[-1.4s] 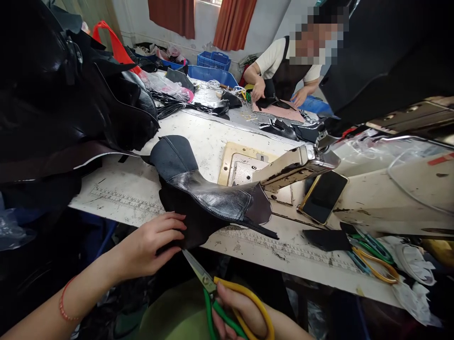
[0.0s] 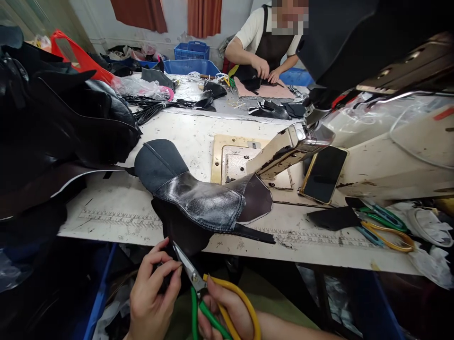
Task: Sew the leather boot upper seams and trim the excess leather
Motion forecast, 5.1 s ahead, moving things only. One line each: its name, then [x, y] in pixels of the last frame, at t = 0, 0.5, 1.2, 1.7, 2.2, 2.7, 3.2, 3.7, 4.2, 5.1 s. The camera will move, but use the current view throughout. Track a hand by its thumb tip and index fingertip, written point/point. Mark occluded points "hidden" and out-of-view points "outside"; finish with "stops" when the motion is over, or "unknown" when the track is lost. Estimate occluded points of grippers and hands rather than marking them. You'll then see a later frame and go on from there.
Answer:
scissors with green and yellow handles: [202, 288] [199, 281] [203, 295] [205, 285] [204, 284] [245, 290] [198, 181] [264, 259] [285, 253] [266, 247]
black leather boot upper with brown lining: [197, 200] [197, 204] [202, 217] [202, 223] [190, 224] [190, 227] [207, 226] [209, 199] [211, 208] [196, 205]
left hand: [174, 267]/[181, 267] [178, 279]/[187, 279] [177, 261]/[180, 268] [171, 282]/[171, 291] [159, 243]/[164, 241] [159, 263]/[166, 256] [197, 258]/[199, 265] [226, 242]/[225, 247] [226, 249]/[228, 259] [229, 245]/[225, 255]
right hand: [209, 274]/[207, 335] [209, 267]/[201, 324] [212, 280]/[206, 339] [207, 270]/[209, 321] [201, 268]/[212, 326] [244, 317]/[262, 297] [179, 207]/[203, 192] [273, 247]/[274, 239] [306, 254]/[306, 250] [285, 258]/[278, 235]

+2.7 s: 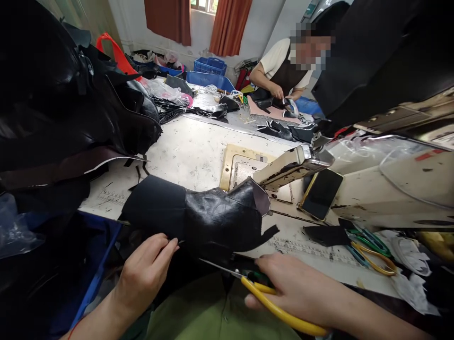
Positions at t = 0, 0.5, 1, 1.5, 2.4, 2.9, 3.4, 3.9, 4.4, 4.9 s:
scissors with green and yellow handles: [246, 280] [221, 177] [266, 255] [283, 255] [266, 247] [256, 252] [252, 256] [252, 262] [253, 263] [252, 267]
black leather boot upper with brown lining: [202, 219] [222, 217] [220, 198] [223, 205] [210, 200] [207, 198] [207, 194] [212, 194] stops
left hand: [171, 246]/[179, 240] [208, 245]/[208, 252] [232, 237]/[229, 242] [233, 242]/[234, 251] [237, 237]/[232, 247] [238, 225]/[232, 235] [233, 215]/[229, 224] [236, 220]/[230, 227] stops
right hand: [246, 301]/[260, 289] [205, 195]/[222, 188] [275, 246]/[276, 238] [302, 259]/[302, 255] [283, 260]/[279, 237] [270, 267]/[267, 241] [262, 272]/[266, 248] [257, 268]/[267, 255] [252, 287]/[266, 257] [254, 297]/[265, 264]

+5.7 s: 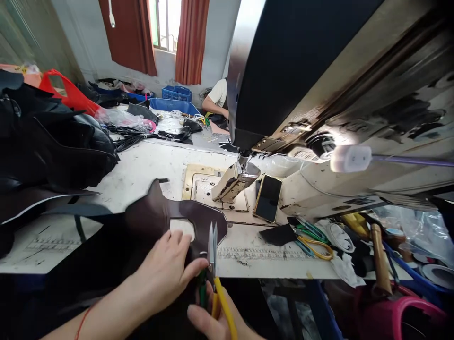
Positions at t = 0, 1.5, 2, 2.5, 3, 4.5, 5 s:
scissors with green and yellow handles: [214, 281] [213, 326] outside [192, 331] [193, 328] [195, 296] [201, 285]
black leather boot upper with brown lining: [165, 227] [163, 227] [170, 222] [172, 220] stops
left hand: [202, 258]/[193, 238] [145, 287]/[181, 261] [173, 255]/[180, 252] [177, 258]/[179, 263] [182, 268]/[181, 276] [173, 284]/[165, 302] [167, 278]/[162, 296]
right hand: [194, 303]/[196, 293] outside [210, 321]/outside [207, 318]/outside [204, 321]/outside [204, 284]/[196, 334] [197, 277]/[215, 325]

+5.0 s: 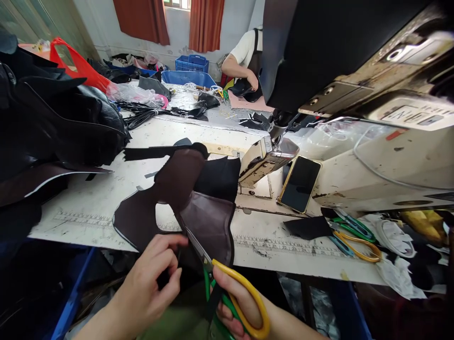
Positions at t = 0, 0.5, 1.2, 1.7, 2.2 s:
scissors with green and yellow handles: [213, 271] [205, 322] [199, 286] [194, 282] [190, 272]
black leather boot upper with brown lining: [184, 206] [180, 208] [173, 209] stops
left hand: [176, 263]/[170, 280] [168, 234]/[170, 239] [170, 248]/[173, 253] [168, 248]/[172, 255] [170, 248]/[174, 259]
right hand: [209, 263]/[226, 313] outside [203, 282]/outside [198, 277]/[194, 329] [198, 264]/[192, 325]

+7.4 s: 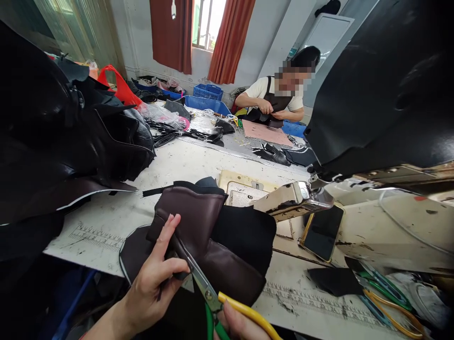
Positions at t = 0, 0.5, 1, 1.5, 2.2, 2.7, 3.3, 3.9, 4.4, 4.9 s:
scissors with green and yellow handles: hidden [205, 287] [196, 274] [191, 247] [192, 238] [199, 227] [220, 224] [234, 246] [242, 256] [251, 254]
black leather boot upper with brown lining: [204, 241] [203, 239] [204, 238] [204, 228] [200, 224] [202, 226] [205, 238] [213, 233] [219, 243] [222, 248]
left hand: [175, 267]/[188, 273] [176, 266]/[185, 276] [174, 267]/[181, 277] [168, 276]/[168, 292] [159, 207]/[161, 213] [171, 209]/[175, 218] [158, 245]/[163, 236] [212, 233]/[211, 221] [225, 254]/[224, 241] [226, 247]/[218, 227]

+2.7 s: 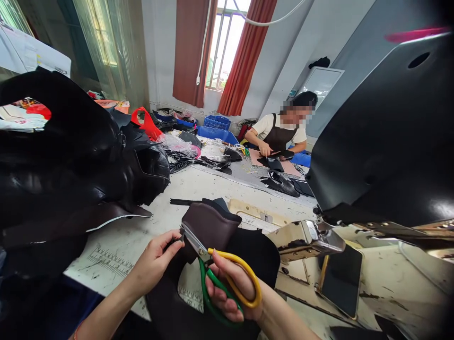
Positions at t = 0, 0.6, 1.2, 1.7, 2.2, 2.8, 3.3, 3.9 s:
scissors with green and yellow handles: [209, 261] [230, 259] [244, 286] [253, 299] [262, 298] [271, 293] [278, 319] [279, 314]
black leather boot upper with brown lining: [213, 260] [215, 273] [224, 269] [230, 281] [233, 287] [237, 287] [234, 285] [224, 284]
left hand: [185, 239]/[187, 248] [173, 277]/[176, 267] [224, 269]/[222, 255] [238, 294]/[235, 279] [238, 287]/[229, 263] [245, 292]/[234, 268] [241, 286]/[222, 257] [226, 283]/[209, 249]
right hand: [210, 246]/[210, 289] [233, 252]/[224, 284] [258, 316]/[256, 287] [277, 311]/[267, 312] [282, 308]/[277, 312] [290, 297]/[286, 306] [301, 334]/[294, 334] [299, 323]/[299, 333]

